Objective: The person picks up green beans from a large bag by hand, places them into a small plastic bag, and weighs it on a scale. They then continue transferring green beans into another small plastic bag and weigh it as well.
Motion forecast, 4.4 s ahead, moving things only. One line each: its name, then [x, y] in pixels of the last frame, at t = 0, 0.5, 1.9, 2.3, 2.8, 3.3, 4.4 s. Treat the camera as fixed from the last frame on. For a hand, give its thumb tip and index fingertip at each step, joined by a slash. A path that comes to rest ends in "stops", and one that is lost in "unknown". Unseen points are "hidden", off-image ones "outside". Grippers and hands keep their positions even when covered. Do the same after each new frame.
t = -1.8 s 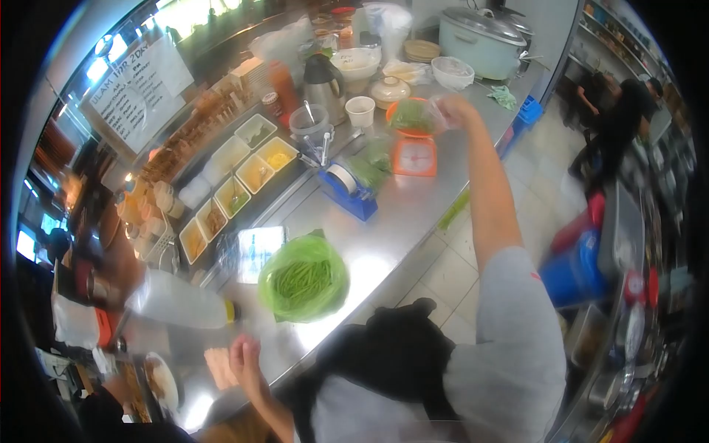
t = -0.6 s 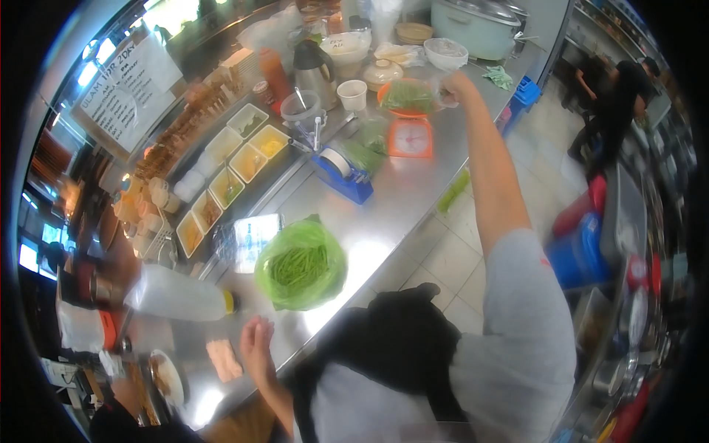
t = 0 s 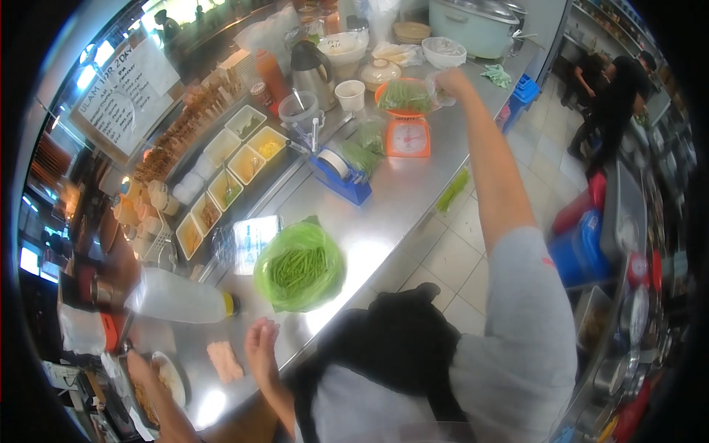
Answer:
small clear bag filled with green beans: [409, 95] [408, 96] [408, 96] [407, 96] [411, 96] [411, 96] [260, 253]
small handful of green beans: hidden hidden hidden hidden [480, 99] [475, 84] [254, 203]
left hand: [266, 328]/[265, 321] [267, 328]/[267, 321] [269, 324]/[270, 316] [268, 334]/[268, 327] [270, 323]/[271, 316] [273, 316]/[275, 308] [235, 267]/[222, 245]
right hand: [438, 92]/[441, 86] [446, 88]/[446, 89] [440, 88]/[445, 92] [432, 95]/[437, 95] [468, 85]/[467, 90] [456, 91]/[462, 93] [242, 220]/[234, 222]

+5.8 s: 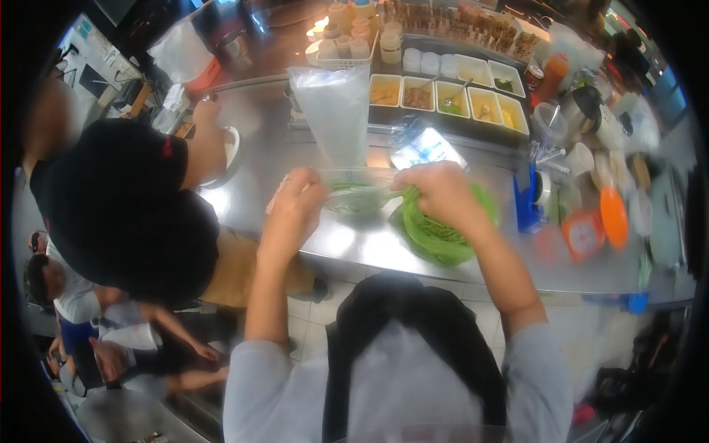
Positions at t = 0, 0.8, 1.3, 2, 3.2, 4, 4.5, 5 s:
small clear bag filled with green beans: [358, 195] [346, 192] [329, 181] [351, 203] [352, 209] [356, 225] [370, 226] [381, 213]
small handful of green beans: hidden [479, 182] [487, 190] [497, 201] stops
left hand: [321, 197]/[328, 196] [309, 198]/[309, 192] [275, 183]/[277, 177] [329, 197]/[331, 190] [325, 215]/[330, 218] [350, 219]/[341, 211] [353, 218]/[342, 209] [359, 207]/[347, 194]
right hand: [420, 193]/[399, 185] [472, 185]/[470, 160] [372, 160]/[372, 162] [365, 200]/[365, 172] [378, 206]/[371, 203] [370, 214]/[373, 217] [552, 216]/[545, 223] [551, 216]/[548, 220]

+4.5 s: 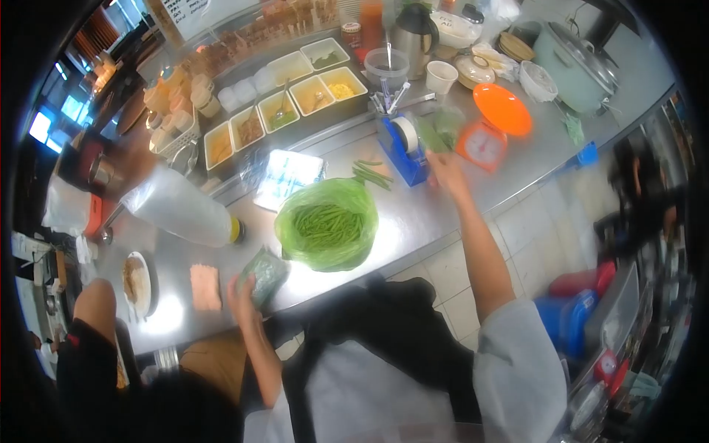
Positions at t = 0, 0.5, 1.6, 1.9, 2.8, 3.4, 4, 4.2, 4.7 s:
small clear bag filled with green beans: [264, 277] [257, 265] [313, 206] [345, 226] [434, 128] stops
left hand: [250, 278]/[241, 274] [242, 270]/[231, 263] [323, 207]/[305, 195] [341, 240]/[346, 212] [258, 264]/[257, 263] [227, 291]/[225, 288] [261, 254]/[252, 241] [159, 213]/[140, 199] [46, 215]/[49, 211]
right hand: [429, 152]/[428, 162] [428, 154]/[429, 158] [325, 198]/[329, 190] [355, 193]/[351, 183] [312, 188]/[315, 186] [235, 284]/[228, 278] [326, 226]/[324, 219] [315, 238]/[313, 231] [207, 253]/[191, 211]

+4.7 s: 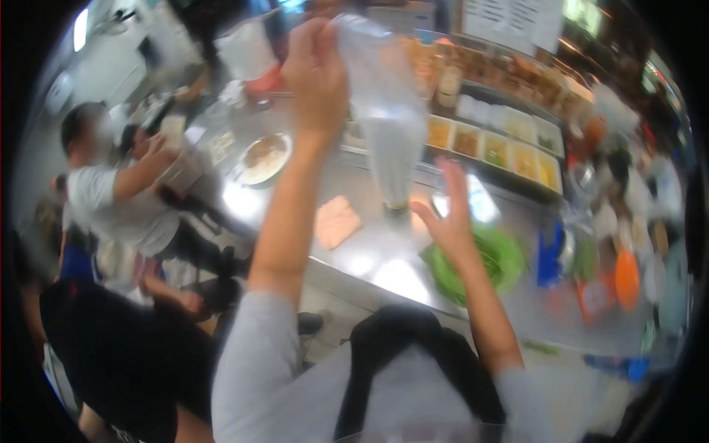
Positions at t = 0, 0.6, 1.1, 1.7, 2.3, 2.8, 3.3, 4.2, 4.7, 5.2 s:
small clear plastic bag: [366, 61] [354, 260] [374, 253] [392, 239] [415, 278] [372, 287] [377, 287] [414, 279] [404, 257] [393, 246]
left hand: [340, 28]/[339, 31] [339, 205]/[336, 209] [348, 251]/[347, 246] [399, 271]/[399, 263] [403, 280]/[406, 257] [312, 283]/[301, 264] [243, 311]/[244, 309] [405, 294]/[415, 279] [378, 267]/[369, 260] [369, 233]/[361, 231]
right hand: [416, 206]/[437, 168] [371, 289]/[368, 265] [398, 250]/[396, 244] [423, 234]/[429, 230] [433, 256]/[439, 260] [384, 272]/[382, 267] [385, 275]/[385, 271] [424, 265]/[430, 265] [418, 237]/[430, 258] [422, 250]/[425, 257]

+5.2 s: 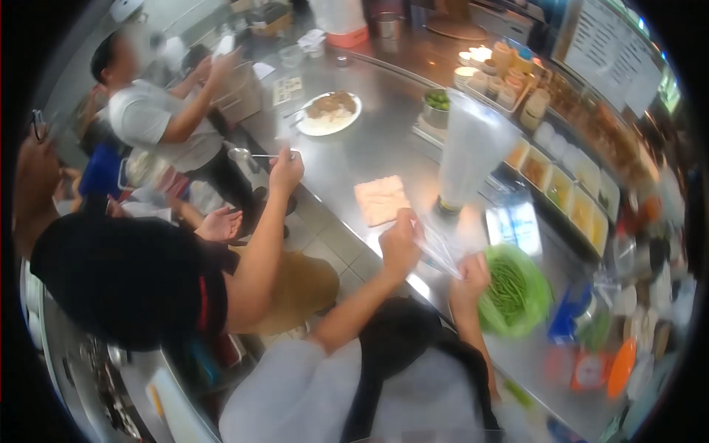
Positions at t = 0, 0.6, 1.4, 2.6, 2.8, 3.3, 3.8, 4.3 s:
small handful of green beans: hidden [562, 297] hidden [539, 248] [439, 250] [444, 247] [449, 244] [449, 244]
left hand: [420, 226]/[414, 221] [425, 239]/[425, 212] [408, 259]/[416, 237] [432, 263]/[432, 240] [435, 261]/[442, 243] [432, 239]/[437, 224] [495, 287]/[504, 282] [492, 286]/[492, 286]
right hand: [466, 263]/[467, 271] [486, 256]/[489, 251] unknown

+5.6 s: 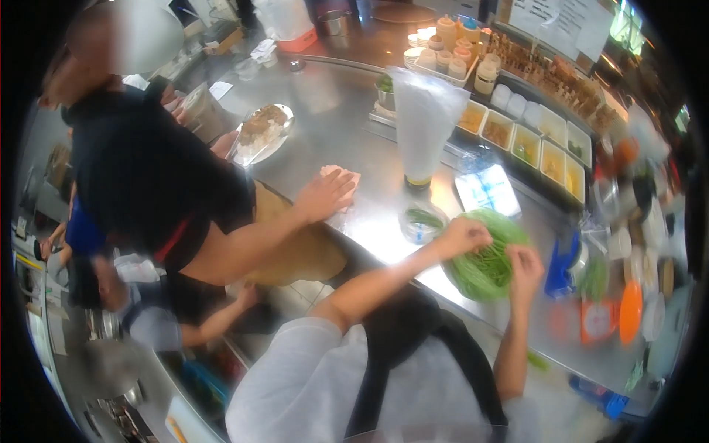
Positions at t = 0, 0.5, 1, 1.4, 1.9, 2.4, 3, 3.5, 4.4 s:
few green beans: [495, 246] [497, 234] [491, 238] [490, 242] [482, 253] [496, 248] hidden hidden hidden
left hand: [489, 241]/[487, 241] [490, 223]/[492, 230] [484, 238]/[483, 235] [485, 237]/[487, 236] [466, 253]/[466, 251] [475, 254]/[473, 251] [479, 246]/[474, 244] [484, 239]/[481, 237] [490, 240]/[494, 233]
right hand: [511, 250]/[512, 249] [506, 241]/[505, 233] [497, 244]/[496, 235] [496, 240]/[498, 235] [479, 258]/[484, 251] [497, 251]/[497, 237] [503, 252]/[504, 241] [512, 257]/[515, 250] [512, 265]/[516, 254]

